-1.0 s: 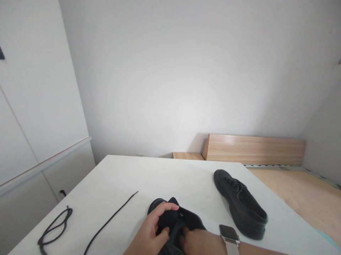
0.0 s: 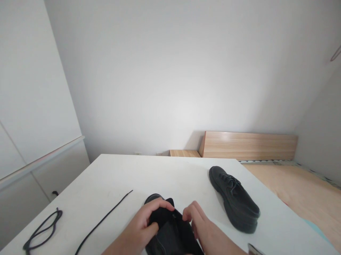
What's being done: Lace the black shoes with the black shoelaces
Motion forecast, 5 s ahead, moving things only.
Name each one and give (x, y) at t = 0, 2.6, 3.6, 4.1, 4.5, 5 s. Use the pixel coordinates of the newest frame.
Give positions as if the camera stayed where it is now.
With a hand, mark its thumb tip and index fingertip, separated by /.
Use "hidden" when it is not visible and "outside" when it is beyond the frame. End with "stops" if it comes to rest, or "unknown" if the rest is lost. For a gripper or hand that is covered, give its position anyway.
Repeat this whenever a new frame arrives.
black shoelace: (47, 235) (156, 188) (139, 218) (160, 209) stops
black leather shoe: (169, 228) (164, 223) stops
left hand: (155, 231)/(172, 210) (49, 190)/(46, 191) (79, 186)/(82, 182) (144, 220)/(144, 229) (145, 223)/(148, 228) (146, 221)/(149, 228)
right hand: outside/(182, 224) (273, 162)/(276, 161) (223, 175)/(224, 177) (181, 214)/(180, 217) (183, 219)/(181, 220) (186, 219)/(180, 219)

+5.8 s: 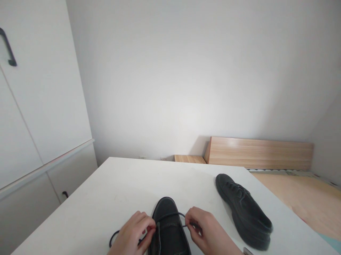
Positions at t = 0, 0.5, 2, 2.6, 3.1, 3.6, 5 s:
black shoelace: (169, 215) (169, 214) (168, 221) (181, 216) (197, 211) (204, 218) (168, 224)
left hand: (151, 228)/(154, 236) (153, 226)/(157, 231) (168, 197)/(163, 199) (163, 192)/(164, 194) (189, 247)/(179, 220) (186, 253)/(180, 217) (101, 191)/(102, 196)
right hand: (194, 228)/(186, 230) (189, 224)/(182, 226) (172, 211)/(168, 214) (209, 202)/(208, 211) (237, 145)/(250, 147) unknown

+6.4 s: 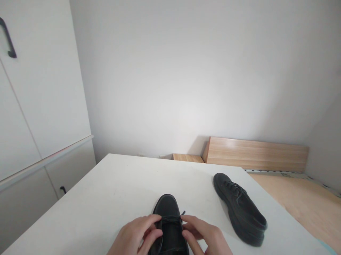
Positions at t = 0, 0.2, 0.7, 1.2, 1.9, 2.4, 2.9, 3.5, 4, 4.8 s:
black shoelace: (170, 220) (172, 219) (172, 219) (182, 228) (181, 200) (171, 220) (169, 222) (170, 221) (171, 224) (174, 230)
left hand: (157, 229)/(164, 223) (164, 240)/(166, 234) (161, 226)/(167, 227) (171, 171)/(172, 175) (181, 186)/(185, 187) (135, 176)/(135, 183) (126, 206)/(125, 210) (144, 232)/(150, 239) unknown
right hand: (184, 233)/(177, 221) (186, 236)/(175, 231) (184, 223)/(173, 223) (221, 168)/(217, 173) (183, 185)/(178, 175) (224, 184)/(218, 188) (224, 213)/(220, 216) (191, 230)/(185, 235) unknown

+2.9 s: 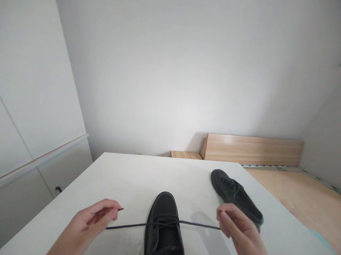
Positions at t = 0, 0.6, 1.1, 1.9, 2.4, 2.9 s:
black shoelace: (165, 222) (166, 220) (168, 223) (170, 230) (174, 234) (183, 230)
left hand: (120, 207)/(119, 210) (139, 233)/(146, 240) unknown
right hand: (220, 211)/(217, 214) (188, 228)/(182, 234) unknown

